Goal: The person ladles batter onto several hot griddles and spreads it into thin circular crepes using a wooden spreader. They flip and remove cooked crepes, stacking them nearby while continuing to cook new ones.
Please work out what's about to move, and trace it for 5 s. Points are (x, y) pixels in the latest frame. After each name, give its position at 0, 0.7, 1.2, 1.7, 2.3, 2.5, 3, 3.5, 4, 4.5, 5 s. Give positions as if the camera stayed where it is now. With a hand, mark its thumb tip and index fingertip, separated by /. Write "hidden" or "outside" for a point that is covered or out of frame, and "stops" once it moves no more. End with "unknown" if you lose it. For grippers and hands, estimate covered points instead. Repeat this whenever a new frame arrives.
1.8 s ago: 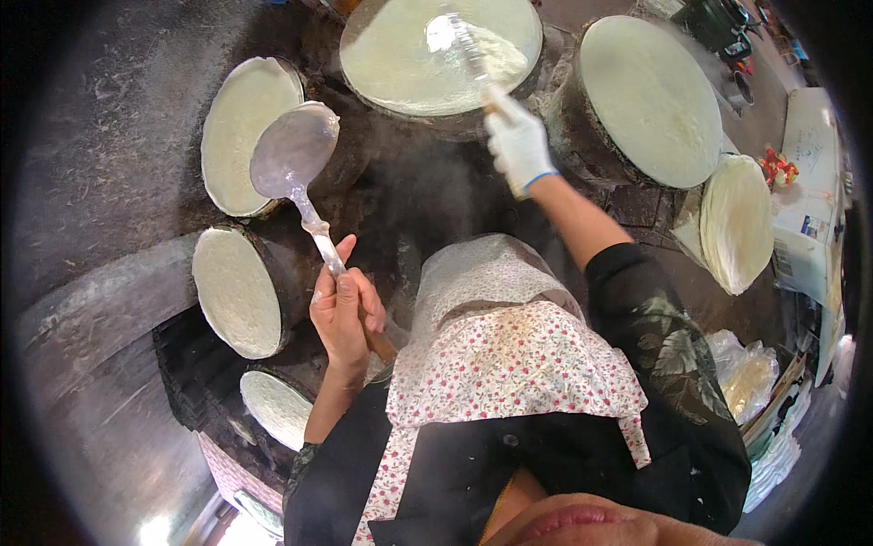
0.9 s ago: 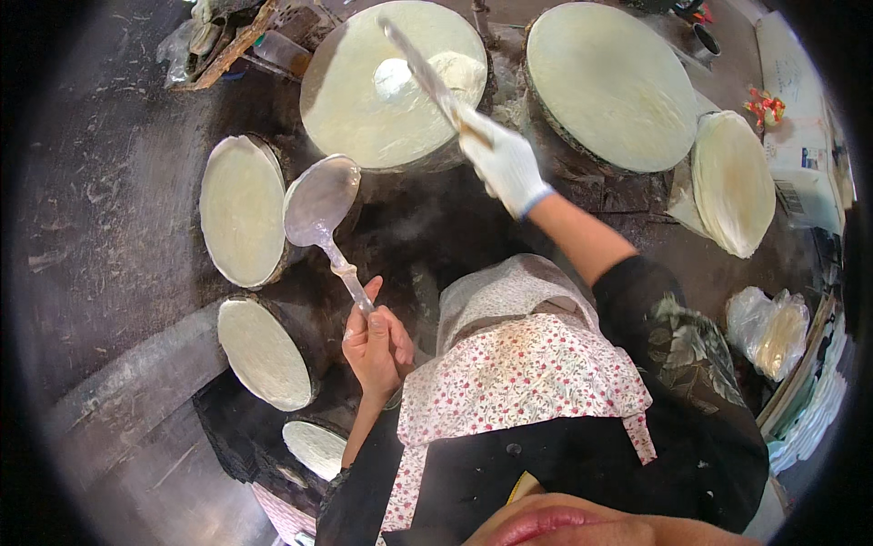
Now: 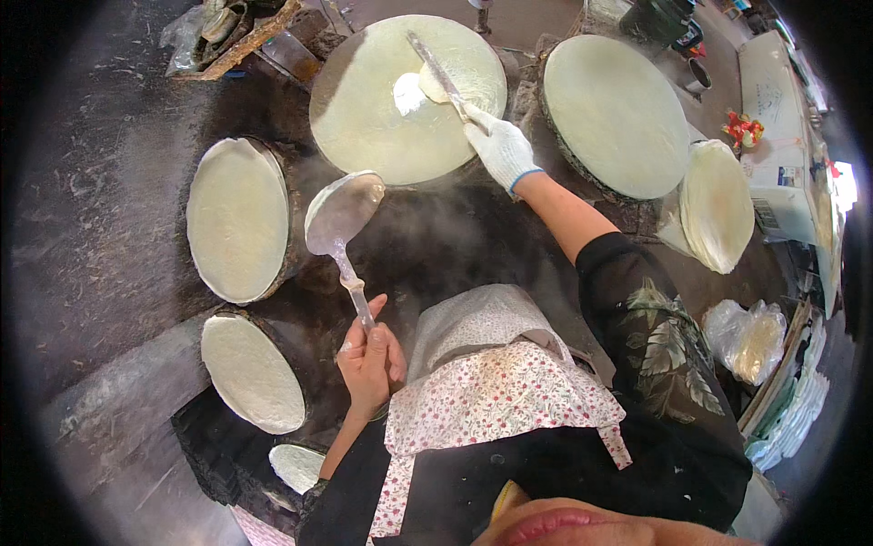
metal ladle with wooden handle: (351, 281) (333, 288) (302, 235) (355, 176) (345, 204) (366, 183) (360, 200) (360, 214) (310, 258) (325, 331) (317, 394)
long flat spreader: (442, 78) (429, 107) (441, 87) (454, 123) (490, 90) (488, 96) (436, 132) (396, 184) (380, 164) (389, 205) (398, 201)
left hand: (378, 325)/(382, 298) (355, 333)/(360, 306) (321, 275)/(327, 244) (352, 173)/(362, 178) (344, 200)/(361, 186) (356, 184)/(375, 166) (358, 202)/(366, 190) (359, 207)/(364, 215) (310, 263)/(319, 233) (324, 348)/(332, 315) (322, 416)/(325, 383)
right hand: (476, 132)/(474, 112) (465, 159)/(468, 138) (470, 144)/(467, 121) (492, 173)/(492, 151) (513, 144)/(503, 117) (517, 140)/(512, 121) (479, 189)/(475, 168) (451, 224)/(444, 206) (455, 226)/(440, 197) (456, 226)/(446, 205) (453, 245)/(442, 210)

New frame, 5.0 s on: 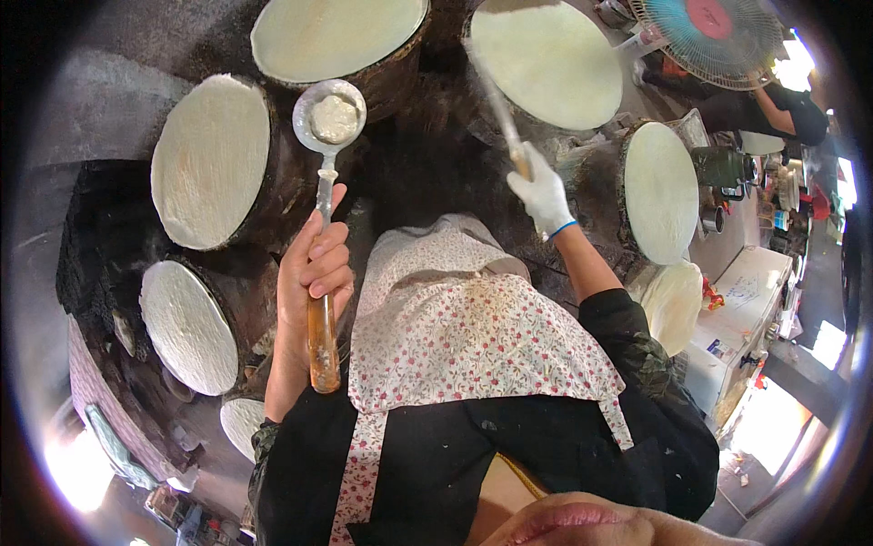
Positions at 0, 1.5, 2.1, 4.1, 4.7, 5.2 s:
metal ladle with wooden handle: (326, 191) (278, 318) (258, 346) (241, 253) (246, 275) (253, 283)
long flat spreader: (499, 112) (215, 64) (196, 52) (609, 14) (447, 118) (398, 125)
thin round crepe: (210, 161) (210, 161) (194, 171) (518, 74) (511, 81) (511, 81)
left hand: (313, 218)/(341, 188) (291, 350)/(287, 313) (272, 376)/(267, 343) (232, 275)/(250, 245) (241, 310)/(255, 282) (254, 320)/(260, 286)
right hand: (513, 175)/(522, 146) (221, 82)/(237, 69) (186, 77)/(200, 67) (588, 34)/(588, 39) (504, 132)/(504, 127) (455, 153)/(456, 123)

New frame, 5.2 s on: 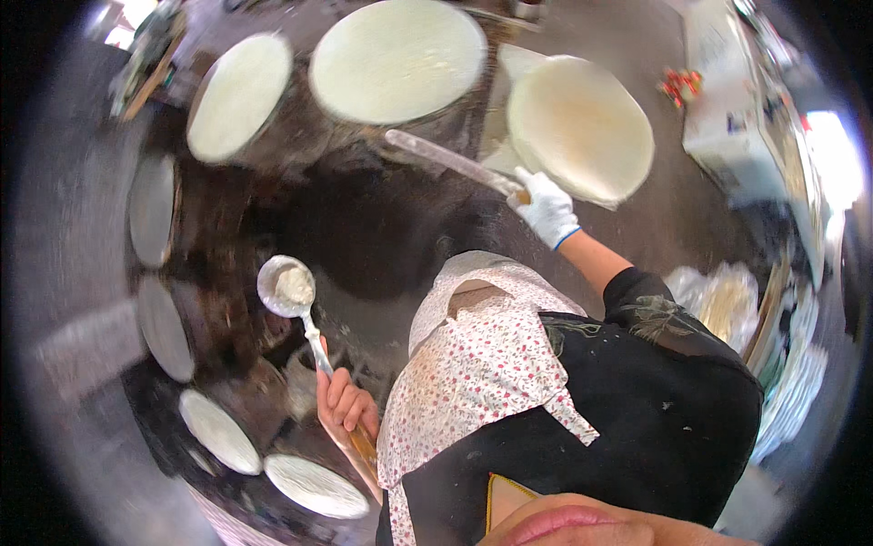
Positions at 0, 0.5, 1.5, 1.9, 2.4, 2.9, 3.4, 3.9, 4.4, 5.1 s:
metal ladle with wooden handle: (315, 339) (430, 438) (422, 472) (434, 526) (464, 509) (279, 462) (101, 226) (158, 110) (139, 116) (129, 196)
long flat spreader: (457, 164) (378, 394) (416, 456) (413, 521) (378, 498) (220, 387) (173, 102) (188, 79) (193, 96) (172, 85)
left hand: (319, 374)/(322, 341) (436, 438)/(425, 435) (423, 472)/(430, 473) (437, 524)/(448, 527) (468, 509)/(467, 514) (283, 465)/(288, 467) (102, 237)/(103, 245) (160, 114)/(158, 105) (143, 124)/(134, 113) (133, 207)/(132, 195)
right hand: (514, 200)/(518, 168) (417, 357)/(397, 355) (428, 440)/(418, 441) (426, 490)/(411, 495) (396, 468)/(383, 470) (276, 369)/(256, 359) (211, 126)/(204, 106) (216, 113)/(215, 92) (205, 137)/(212, 115) (180, 111)/(177, 96)

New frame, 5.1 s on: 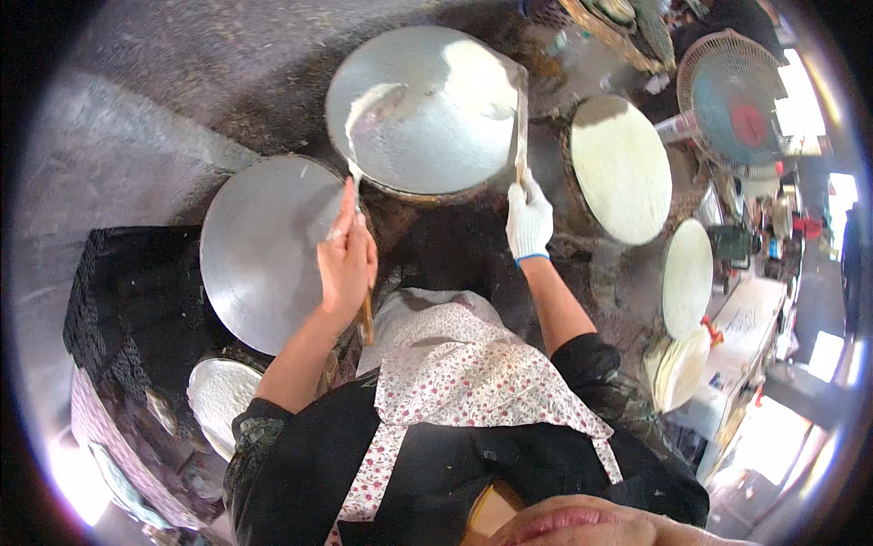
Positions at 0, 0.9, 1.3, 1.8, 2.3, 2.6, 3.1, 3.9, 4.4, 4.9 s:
metal ladle with wooden handle: (356, 180) (342, 196) (347, 207) (385, 216) (406, 244) (416, 250) (412, 270) (349, 185) (442, 215) (333, 293)
long flat spreader: (521, 130) (466, 98) (493, 90) (438, 92) (433, 104) (422, 115) (458, 106) (440, 132) (468, 140) (360, 147)
left hand: (362, 213)/(355, 180) (352, 255)/(340, 217) (364, 263)/(346, 223) (409, 267)/(379, 232) (442, 284)/(406, 256) (454, 288)/(415, 264) (452, 304)/(413, 284) (378, 213)/(349, 193) (462, 252)/(439, 223) (430, 337)/(315, 310)
right hand: (502, 168)/(509, 144) (479, 141)/(486, 123) (491, 129)/(489, 109) (483, 127)/(472, 110) (483, 120)/(470, 108) (486, 130)/(467, 120) (486, 111)/(472, 99) (506, 121)/(487, 112) (547, 148)/(530, 134) (397, 200)/(384, 155)

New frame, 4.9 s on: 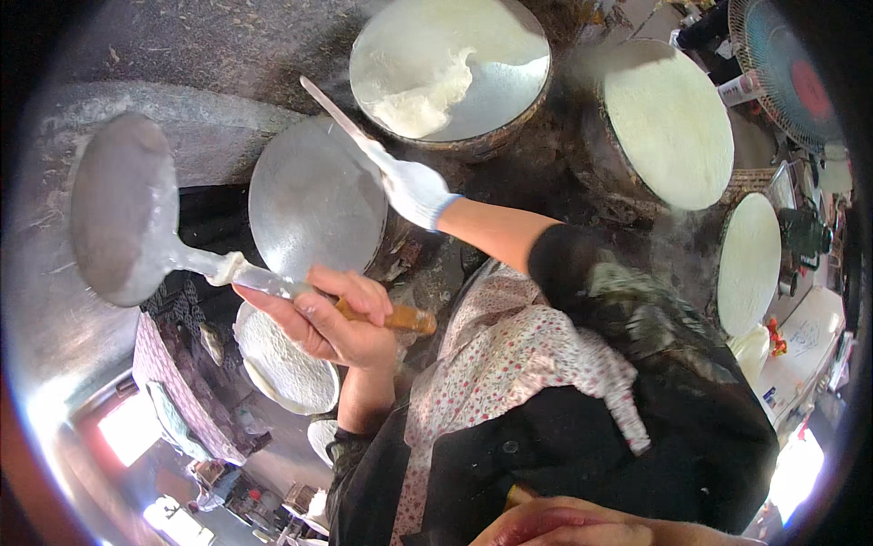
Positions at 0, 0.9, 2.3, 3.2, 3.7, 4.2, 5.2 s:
metal ladle with wooden handle: (229, 269) (278, 275) (356, 190) (414, 97) (443, 131) (374, 182) (356, 144)
long flat spreader: (346, 126) (433, 90) (534, 83) (503, 79) (472, 92) (513, 104) (434, 150)
left hand: (293, 303)/(230, 278) (311, 315)/(275, 283) (388, 248)/(348, 203) (411, 104)/(401, 88) (436, 130)/(435, 137) (361, 210)/(368, 181) (367, 168)/(351, 141)
right hand: (389, 170)/(370, 130) (454, 161)/(452, 119) (538, 148)/(546, 122) (545, 138)/(543, 118) (524, 146)/(519, 127) (552, 166)/(553, 145) (473, 221)/(475, 189)

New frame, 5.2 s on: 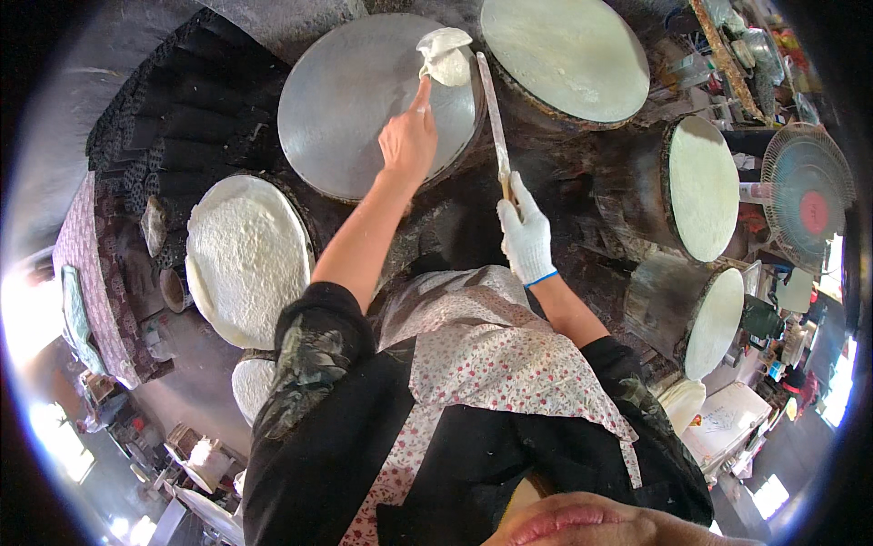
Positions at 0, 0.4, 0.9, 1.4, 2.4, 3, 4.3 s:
metal ladle with wooden handle: (426, 82) (327, 56) (315, 179) (313, 210) (342, 227) (370, 236) (390, 244)
long flat spreader: (494, 126) (453, 98) (454, 82) (451, 75) (423, 55) (399, 73) (354, 99)
left hand: (424, 109)/(421, 77) (328, 57)/(337, 66) (327, 216)/(315, 184) (328, 253)/(314, 218) (369, 273)/(342, 238) (404, 274)/(369, 247) (430, 280)/(391, 257)
right hand: (501, 206)/(512, 178) (456, 164)/(469, 140) (461, 132)/(471, 109) (460, 121)/(467, 101) (446, 101)/(442, 85) (445, 94)/(436, 82) (435, 105)/(416, 98)

